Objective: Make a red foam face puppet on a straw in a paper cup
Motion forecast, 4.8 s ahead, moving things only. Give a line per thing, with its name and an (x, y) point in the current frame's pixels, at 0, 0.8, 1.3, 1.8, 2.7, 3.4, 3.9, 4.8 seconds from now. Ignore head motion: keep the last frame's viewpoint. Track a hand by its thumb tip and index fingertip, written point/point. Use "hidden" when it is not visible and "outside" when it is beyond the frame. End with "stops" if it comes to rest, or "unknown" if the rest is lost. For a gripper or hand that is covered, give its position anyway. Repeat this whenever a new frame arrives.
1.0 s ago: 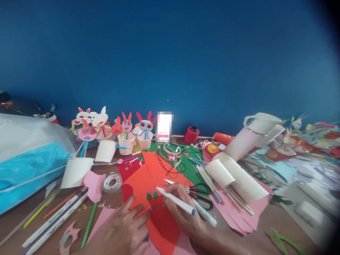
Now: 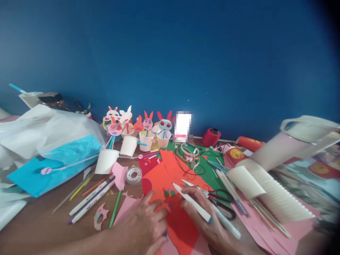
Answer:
white marker with dark blue end: (192, 203) (201, 195) (197, 199) (196, 201) (197, 199) (196, 202) (197, 199) (199, 197)
right hand: (188, 204)/(184, 197) (190, 193)/(192, 195) (187, 198)/(190, 203) (187, 198)/(189, 203) (187, 198)/(189, 203) (187, 201)/(188, 204) (187, 198)/(188, 202) (187, 194)/(189, 197)

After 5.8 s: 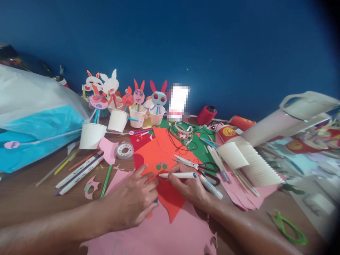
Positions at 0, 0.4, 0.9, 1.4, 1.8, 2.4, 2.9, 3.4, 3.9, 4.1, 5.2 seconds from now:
white marker with dark blue end: (178, 176) (178, 175) (179, 177) (179, 176) (180, 176) (181, 176) (181, 176) (183, 174) (182, 177) (184, 174) (191, 167)
right hand: (171, 175)/(170, 177) (170, 175)/(169, 177) (171, 177)/(170, 179) (172, 176)/(171, 178) (173, 177)/(172, 180) (173, 175)/(173, 179) (174, 176)/(173, 179) (176, 174)/(175, 177) (175, 176)/(174, 179) (177, 174)/(176, 177) (184, 165)/(184, 168)

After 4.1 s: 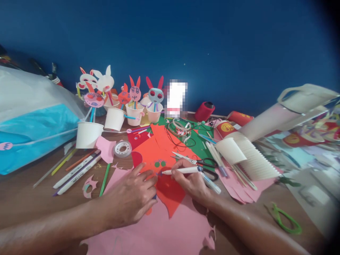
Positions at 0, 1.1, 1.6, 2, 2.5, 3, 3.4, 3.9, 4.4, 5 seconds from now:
white marker with dark blue end: (182, 171) (189, 164) (189, 164) (195, 160) (239, 139) (213, 150) (183, 172) (182, 171) (181, 167) (184, 166)
dark blue marker cap: (155, 198) (155, 197) (154, 194) (146, 163) (144, 148) (143, 157) (143, 159) (141, 159) (144, 160) (145, 159)
left hand: (157, 200)/(154, 197) (157, 198)/(156, 195) (156, 194)/(156, 196) (151, 169)/(149, 176) (146, 152)/(149, 147) (142, 159)/(149, 159) (145, 161)/(153, 157) (145, 162)/(150, 160) (150, 163)/(155, 160) (150, 163)/(153, 159)
right hand: (175, 171)/(174, 174) (182, 162)/(181, 165) (182, 161)/(182, 165) (191, 155)/(188, 158) (234, 133)/(234, 137) (216, 143)/(207, 148) (179, 171)/(175, 169) (185, 167)/(176, 171) (182, 167)/(179, 167) (184, 166)/(182, 165)

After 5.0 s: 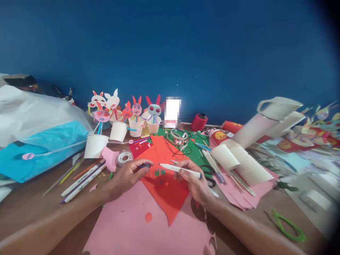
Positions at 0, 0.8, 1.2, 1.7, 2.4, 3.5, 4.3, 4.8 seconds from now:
white marker with dark blue end: (181, 170) (184, 177) (184, 182) (180, 191) (180, 190) (147, 153) stops
dark blue marker cap: (146, 166) (150, 169) (152, 176) (155, 186) (156, 189) (137, 161) (137, 162) (137, 165)
small white glue tube: (214, 193) (214, 193) (214, 193) (214, 193) (214, 193) (213, 196) (208, 150) (199, 156)
left hand: (150, 168)/(153, 166) (151, 171)/(156, 168) (154, 178)/(159, 177) (157, 188)/(163, 189) (158, 191)/(161, 196) (141, 159)/(138, 162) (142, 159)/(141, 162) (125, 142)/(122, 149)
right hand: (180, 170)/(179, 169) (181, 173)/(176, 173) (178, 179)/(175, 179) (172, 190)/(169, 191) (168, 192)/(166, 189) (202, 181)/(203, 182) (208, 147)/(207, 145) (203, 151)/(200, 147)

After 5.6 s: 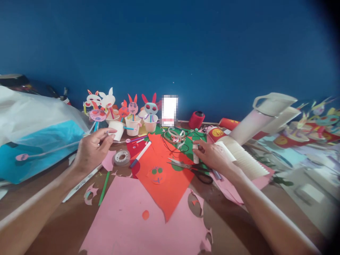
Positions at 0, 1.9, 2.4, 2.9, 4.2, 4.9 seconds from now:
white marker with lavender end: (216, 174) (216, 174) (203, 158) (204, 167) hidden (183, 174)
left hand: (115, 138)/(116, 134) (130, 148)/(128, 152) (129, 150)/(128, 152) (138, 155)/(139, 160) (150, 233)/(143, 243) (144, 183)/(152, 180)
right hand: (196, 149)/(194, 143) (215, 153)/(218, 159) (207, 162)/(205, 162) (194, 165)/(192, 164) (214, 151)/(211, 158) (169, 176)/(166, 175)

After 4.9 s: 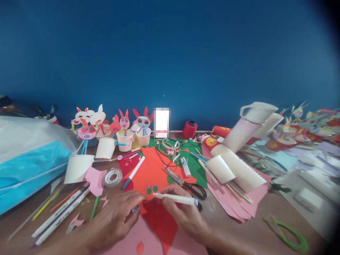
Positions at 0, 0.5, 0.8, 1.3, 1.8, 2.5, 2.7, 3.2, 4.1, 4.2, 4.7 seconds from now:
white marker with lavender end: (177, 199) (177, 196) (176, 207) (178, 203) (176, 206) (175, 207) (176, 207) (177, 208) (175, 209) (174, 210) (176, 212)
left hand: (137, 209)/(146, 203) (129, 207)/(144, 204) (128, 207)/(145, 200) (133, 212)/(153, 205) (134, 211)/(151, 207) stops
right hand: (164, 198)/(161, 197) (166, 195)/(165, 193) (164, 206)/(162, 202) (165, 201)/(168, 204) (164, 202)/(167, 205) (165, 203)/(166, 206) (163, 204)/(166, 208) (164, 204)/(166, 206) (164, 207)/(162, 207) (163, 207)/(162, 207) (165, 208)/(164, 210)

